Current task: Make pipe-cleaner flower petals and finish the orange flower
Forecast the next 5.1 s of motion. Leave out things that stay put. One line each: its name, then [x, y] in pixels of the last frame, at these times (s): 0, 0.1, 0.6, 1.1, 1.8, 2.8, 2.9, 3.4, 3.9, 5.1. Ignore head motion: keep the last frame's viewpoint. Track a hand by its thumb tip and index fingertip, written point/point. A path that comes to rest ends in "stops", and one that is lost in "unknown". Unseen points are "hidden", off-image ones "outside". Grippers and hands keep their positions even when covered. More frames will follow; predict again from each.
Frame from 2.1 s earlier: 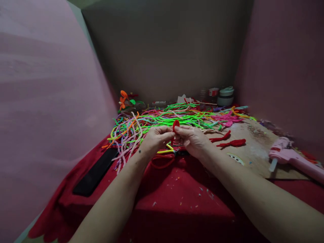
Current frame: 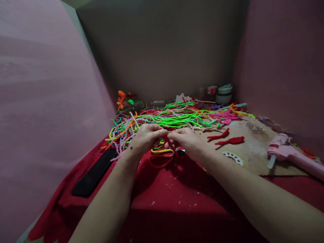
red pipe-cleaner petal: [167, 137] [167, 137] [169, 136] [170, 137] [167, 136] [177, 129] [177, 130] [179, 125] [176, 128] [174, 129]
left hand: [169, 132]/[164, 137] [169, 131]/[163, 137] [170, 132]/[164, 139] [171, 132]/[168, 138] [168, 129]/[165, 134] [174, 135]/[169, 141] [171, 133]/[168, 139] [181, 134]/[179, 140] [177, 132]/[176, 138] [171, 133]/[174, 134]
right hand: [170, 139]/[167, 147] [169, 140]/[167, 147] [168, 140]/[170, 147] [170, 141]/[172, 145] [168, 141]/[172, 146] [173, 130]/[178, 135] [174, 129]/[180, 135] [174, 126]/[180, 129] [175, 126]/[178, 130] [173, 131]/[177, 134]

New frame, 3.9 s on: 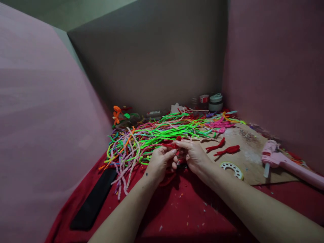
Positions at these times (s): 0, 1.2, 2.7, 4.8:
red pipe-cleaner petal: [177, 144] [175, 145] [177, 144] [215, 140]
left hand: [178, 149]/[177, 154] [172, 150]/[175, 150] [170, 152]/[171, 154] [208, 132]/[203, 137]
right hand: [175, 143]/[178, 146] [174, 147]/[177, 150] [177, 144]/[178, 149] [163, 160]/[162, 157]

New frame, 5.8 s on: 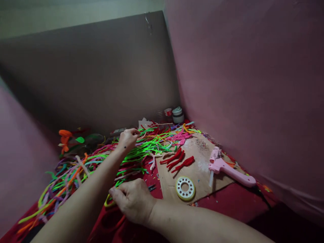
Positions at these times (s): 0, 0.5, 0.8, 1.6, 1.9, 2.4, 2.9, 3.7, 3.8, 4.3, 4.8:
red pipe cleaner: hidden hidden [156, 127] [147, 101] [126, 73] [137, 155] [132, 165] [132, 168] [133, 169] [128, 172] [126, 170]
left hand: [139, 135]/[140, 135] [159, 132]/[156, 131] [157, 133]/[156, 133] [148, 93]/[148, 96] [127, 65]/[128, 68] [136, 159]/[136, 159] [120, 173]/[123, 173] [123, 177]/[126, 178] [123, 178]/[127, 177] [129, 172]/[131, 176] [129, 173]/[128, 186]
right hand: [112, 192]/[119, 209] [141, 161]/[140, 173] [140, 163]/[138, 174] [139, 167]/[140, 175] [138, 161]/[137, 173] [135, 157]/[135, 166] [140, 157]/[142, 160] [130, 179]/[128, 175] [130, 182]/[129, 178] [124, 178]/[127, 178] [130, 183]/[127, 193]

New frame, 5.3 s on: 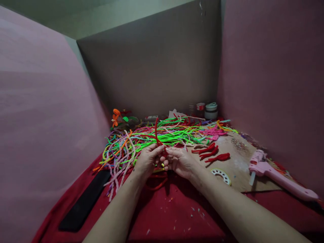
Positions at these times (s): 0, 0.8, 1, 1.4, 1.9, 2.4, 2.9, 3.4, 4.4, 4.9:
red pipe cleaner: [160, 144] [158, 146] [157, 145] [158, 147] [159, 147] [159, 148] [159, 149] [160, 148] [165, 150] [161, 153]
left hand: [165, 147]/[165, 148] [167, 148]/[164, 153] [162, 145]/[160, 150] [162, 146]/[160, 150] [164, 147]/[163, 149] [167, 150]/[167, 153] [166, 150]/[165, 152] [167, 150]/[166, 153] [166, 154]/[170, 154] [165, 158]/[160, 163]
right hand: [166, 151]/[164, 153] [164, 155]/[166, 160] [165, 158]/[168, 163] [163, 157]/[165, 159] [163, 157]/[166, 159] [165, 158]/[166, 160] [164, 158]/[164, 160] [165, 158]/[164, 160] [168, 157]/[168, 157] [167, 159]/[167, 165]

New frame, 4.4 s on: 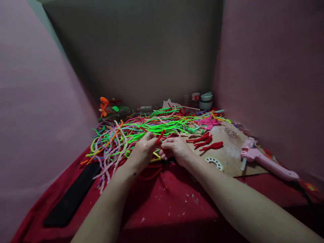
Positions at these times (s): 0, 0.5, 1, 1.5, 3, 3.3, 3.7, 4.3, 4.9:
left hand: [159, 144]/[163, 144] [158, 148]/[153, 153] [155, 140]/[154, 136] [156, 144]/[157, 145] [156, 145]/[155, 149] [155, 142]/[156, 144] [158, 141]/[155, 145] [167, 150]/[165, 154] [161, 147]/[159, 149]
right hand: [162, 147]/[162, 148] [160, 149]/[160, 155] [159, 141]/[159, 144] [157, 145]/[159, 149] [157, 145]/[156, 148] [157, 147]/[158, 149] [157, 147]/[159, 151] [163, 141]/[163, 140] [162, 143]/[162, 144]

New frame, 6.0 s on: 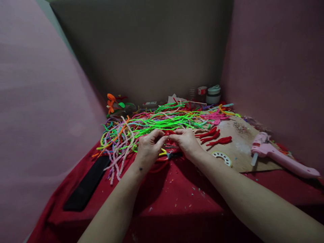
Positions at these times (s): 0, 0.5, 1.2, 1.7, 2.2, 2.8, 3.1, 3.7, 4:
left hand: [167, 137]/[165, 140] [169, 139]/[167, 141] [171, 139]/[167, 135] [174, 144]/[172, 138] [172, 139]/[170, 139] [173, 138]/[170, 141] [165, 134]/[161, 136] [167, 136]/[164, 135] [169, 136]/[167, 134]
right hand: [169, 137]/[173, 140] [169, 137]/[174, 140] [168, 136]/[171, 138] [169, 135]/[173, 137] [171, 135]/[176, 137] [168, 132]/[170, 135] [164, 138]/[169, 142] [171, 127]/[172, 130] [167, 132]/[169, 136]

